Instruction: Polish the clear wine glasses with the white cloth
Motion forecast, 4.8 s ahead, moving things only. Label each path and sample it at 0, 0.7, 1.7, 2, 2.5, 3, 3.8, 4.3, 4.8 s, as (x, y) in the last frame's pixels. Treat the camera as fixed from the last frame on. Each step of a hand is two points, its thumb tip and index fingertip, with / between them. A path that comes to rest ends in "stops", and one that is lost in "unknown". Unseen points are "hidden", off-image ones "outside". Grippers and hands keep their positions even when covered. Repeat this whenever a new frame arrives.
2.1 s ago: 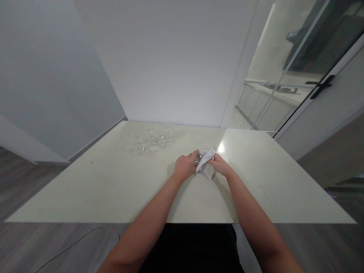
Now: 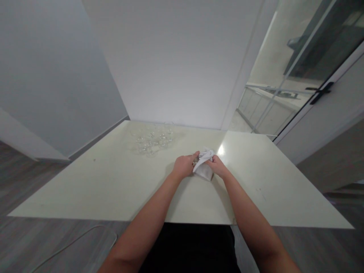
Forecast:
white cloth: (204, 165) (215, 153) (206, 181) (203, 176) (206, 178) (209, 182) (201, 167) (204, 170) (202, 173)
left hand: (195, 164)/(199, 153) (198, 153)/(193, 146) (201, 158)/(198, 150) (203, 158)/(198, 150) (203, 160)/(201, 150) (206, 164)/(204, 152) (208, 165)/(201, 148) (207, 164)/(201, 147) (203, 159)/(195, 144)
right hand: (202, 160)/(200, 157) (216, 149)/(214, 144) (200, 167)/(199, 168) (198, 166)/(198, 167) (201, 168)/(201, 170) (203, 171)/(201, 169) (201, 165)/(198, 162) (203, 160)/(202, 155) (203, 158)/(202, 158)

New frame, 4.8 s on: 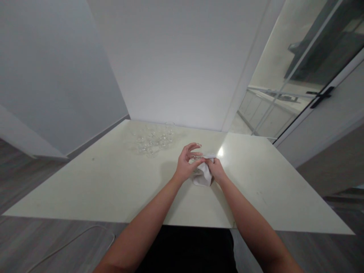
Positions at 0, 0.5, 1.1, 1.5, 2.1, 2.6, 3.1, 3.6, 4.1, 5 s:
white cloth: (202, 174) (202, 172) (200, 176) (201, 175) (202, 174) (204, 174) (200, 182) (200, 183) (202, 185) (200, 176)
clear wine glass: (196, 155) (194, 151) (197, 151) (196, 151) (199, 153) (187, 147) (220, 141) (224, 145) (228, 147) (230, 145)
left hand: (204, 160)/(196, 145) (200, 157)/(194, 143) (202, 158)/(194, 147) (202, 160)/(193, 147) (205, 164)/(195, 149) (196, 150)/(182, 142) (224, 144)/(216, 136) (227, 147)/(221, 137) (234, 148)/(227, 138) (180, 128)/(173, 118)
right hand: (204, 159)/(202, 159) (201, 161)/(200, 160) (199, 163)/(197, 165) (202, 160)/(201, 158) (203, 160)/(201, 160) (202, 158)/(200, 164) (196, 168)/(197, 171) (197, 169)/(193, 167) (194, 169)/(192, 165) (194, 166)/(195, 170)

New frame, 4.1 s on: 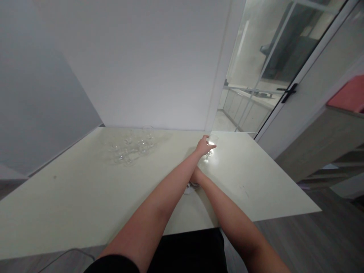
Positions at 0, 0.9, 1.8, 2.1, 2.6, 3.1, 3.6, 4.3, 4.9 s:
white cloth: (189, 188) (185, 180) (192, 166) (190, 167) (192, 165) (194, 160) (194, 160) (191, 162) (190, 163)
clear wine glass: (149, 139) (150, 137) (170, 163) (182, 164) (182, 165) (184, 166) hidden hidden (184, 174)
left hand: (217, 147)/(210, 138) (161, 132)/(153, 123) (180, 153)/(177, 153) (190, 167)/(191, 156) (188, 161)/(185, 158) (189, 159)/(187, 168) (195, 174)/(195, 170) (193, 170)/(194, 167) (193, 170)/(191, 175)
right hand: (179, 173)/(176, 169) (178, 170)/(180, 174) (191, 155)/(185, 157) (189, 159)/(190, 156) (199, 152)/(199, 151) (196, 156)/(198, 152) (194, 156)/(197, 152) (187, 162)/(191, 154) (189, 164)/(191, 158)

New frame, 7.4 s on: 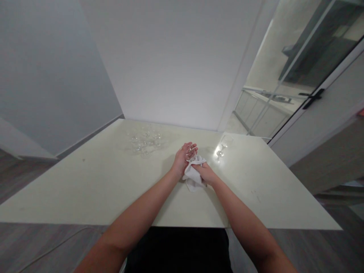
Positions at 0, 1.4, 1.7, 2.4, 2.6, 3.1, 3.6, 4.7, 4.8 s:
white cloth: (194, 175) (193, 175) (194, 179) (193, 179) (193, 178) (198, 176) (210, 154) (202, 164) (201, 164)
clear wine glass: (192, 155) (189, 157) (187, 156) (188, 157) (188, 156) (197, 153) (197, 155) (200, 157) (199, 157)
left hand: (187, 143)/(191, 144) (184, 144)/(190, 146) (182, 143)/(189, 145) (185, 146)/(191, 144) (185, 145)/(190, 142) (205, 161)/(200, 150) (197, 161)/(194, 151) (195, 162)/(196, 156) (195, 162)/(196, 156)
right hand: (192, 165)/(191, 160) (190, 168)/(186, 164) (191, 166)/(190, 163) (190, 167)/(189, 169) (191, 167)/(190, 168) (196, 161)/(194, 161) (218, 152)/(211, 148) (199, 161)/(197, 158) (199, 161)/(197, 158)

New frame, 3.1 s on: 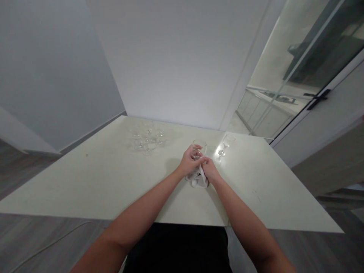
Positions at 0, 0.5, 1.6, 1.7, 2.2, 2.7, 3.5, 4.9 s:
white cloth: (198, 174) (211, 153) (203, 163) (202, 163) (202, 164) (210, 155) (204, 165) (207, 163)
clear wine glass: (198, 152) (198, 153) (201, 156) (201, 156) (200, 157) (202, 155) (200, 159) (203, 158)
left hand: (207, 160)/(201, 149) (198, 159)/(195, 149) (196, 161)/(198, 155) (196, 161)/(197, 155) (195, 160)/(196, 154) (200, 160)/(198, 152) (198, 164)/(199, 156) (196, 156)/(196, 157)
right hand: (197, 160)/(195, 159) (219, 152)/(212, 147) (201, 160)/(198, 157) (200, 160)/(198, 156) (199, 163)/(197, 159) (213, 151)/(209, 151) (202, 160)/(198, 155) (203, 160)/(203, 163)

